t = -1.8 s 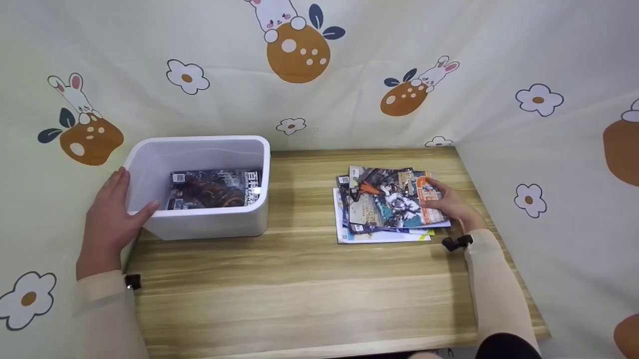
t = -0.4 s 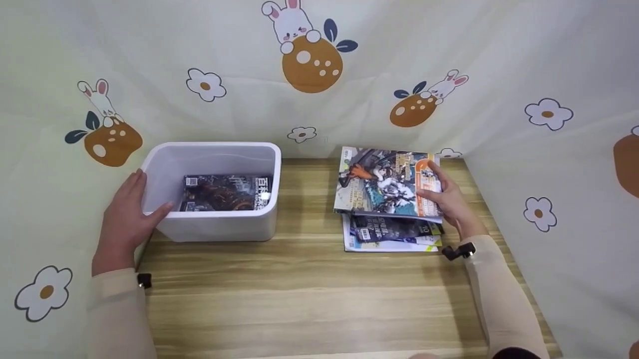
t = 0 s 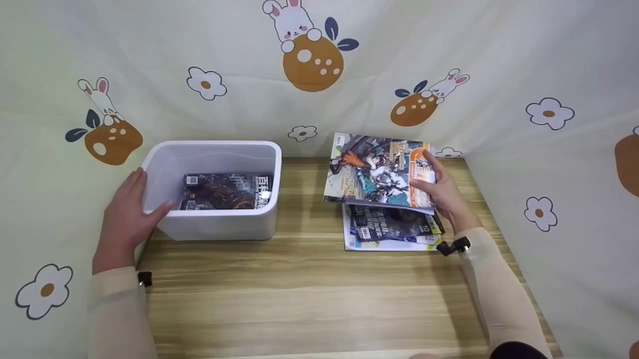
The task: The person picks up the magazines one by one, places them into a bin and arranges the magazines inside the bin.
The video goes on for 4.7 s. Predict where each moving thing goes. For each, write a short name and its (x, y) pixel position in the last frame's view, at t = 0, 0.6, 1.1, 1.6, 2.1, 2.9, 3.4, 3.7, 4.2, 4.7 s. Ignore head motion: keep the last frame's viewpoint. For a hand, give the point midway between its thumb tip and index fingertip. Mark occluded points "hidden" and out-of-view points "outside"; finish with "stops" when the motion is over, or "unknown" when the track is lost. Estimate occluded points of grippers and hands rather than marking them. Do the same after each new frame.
magazine with orange title and robot cover: (380, 173) (355, 159) (339, 149) (308, 147) (265, 145) (215, 164) (205, 171) (207, 172) (213, 172) (220, 182)
right hand: (414, 169) (392, 153) (378, 143) (348, 138) (305, 135) (243, 150) (230, 154) (230, 156) (229, 162) (237, 182)

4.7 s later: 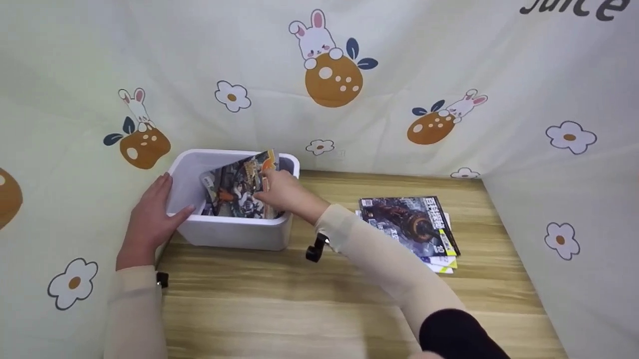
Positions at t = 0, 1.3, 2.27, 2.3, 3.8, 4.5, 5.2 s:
magazine with orange title and robot cover: (238, 190) (243, 202) (243, 202) (243, 202) (243, 202) (243, 202) hidden
dark magazine with spacecraft cover: (411, 225) (403, 225) (411, 224) (411, 224) (356, 174) (279, 161) (238, 174)
right hand: (254, 190) (430, 222) (435, 218) (435, 217) (392, 169) (309, 151) (259, 160)

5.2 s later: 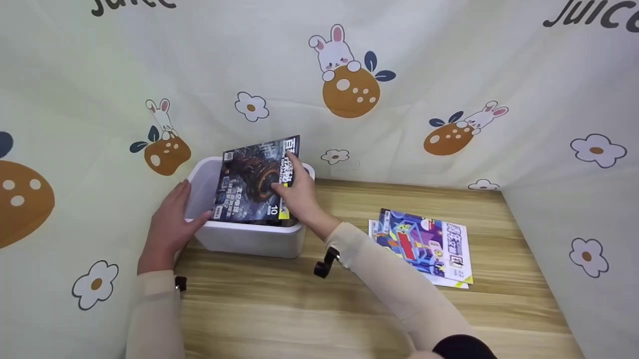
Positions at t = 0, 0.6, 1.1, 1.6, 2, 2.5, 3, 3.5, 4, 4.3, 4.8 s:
dark magazine with spacecraft cover: (256, 182) (250, 192) (252, 198) (254, 198) (258, 208) stops
right hand: (276, 169) (268, 182) (266, 189) (267, 198) (315, 197) (433, 231) (451, 241) (450, 245) (444, 242) (446, 240) (448, 235)

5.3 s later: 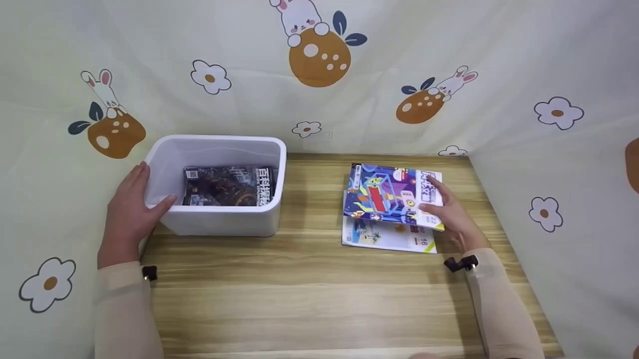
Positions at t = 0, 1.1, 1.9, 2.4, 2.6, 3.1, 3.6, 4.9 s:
purple cartoon cover magazine: (394, 195) (382, 175) (355, 161) (327, 154) (312, 153) (277, 149) (244, 151) (219, 172)
right hand: (420, 194) (410, 174) (387, 156) (358, 146) (343, 144) (307, 141) (272, 142) (229, 154)

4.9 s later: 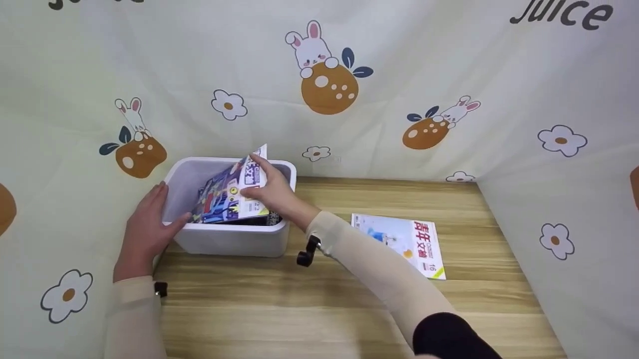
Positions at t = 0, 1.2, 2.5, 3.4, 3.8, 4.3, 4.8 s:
purple cartoon cover magazine: (232, 192) (233, 199) (243, 210) stops
right hand: (243, 175) (238, 186) (406, 229) (417, 242) (416, 243) (417, 241) (420, 235)

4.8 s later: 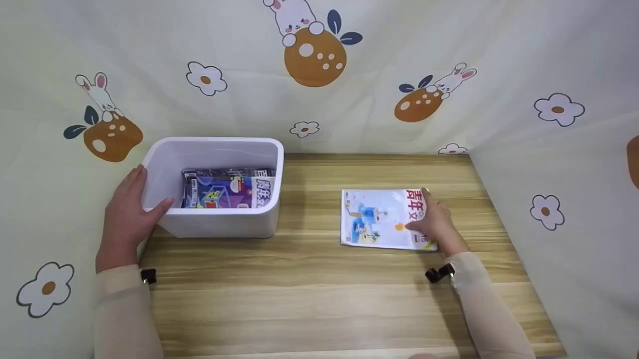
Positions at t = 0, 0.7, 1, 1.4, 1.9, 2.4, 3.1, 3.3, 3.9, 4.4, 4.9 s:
white magazine with red title: (387, 219) (388, 219) (387, 216) (386, 215) (383, 198) (374, 177) (330, 160) (313, 159) (267, 159) (236, 162) (219, 167)
right hand: (412, 210) (410, 213) (406, 210) (406, 206) (409, 192) (404, 173) (364, 149) (348, 146) (297, 141) (263, 142) (242, 147)

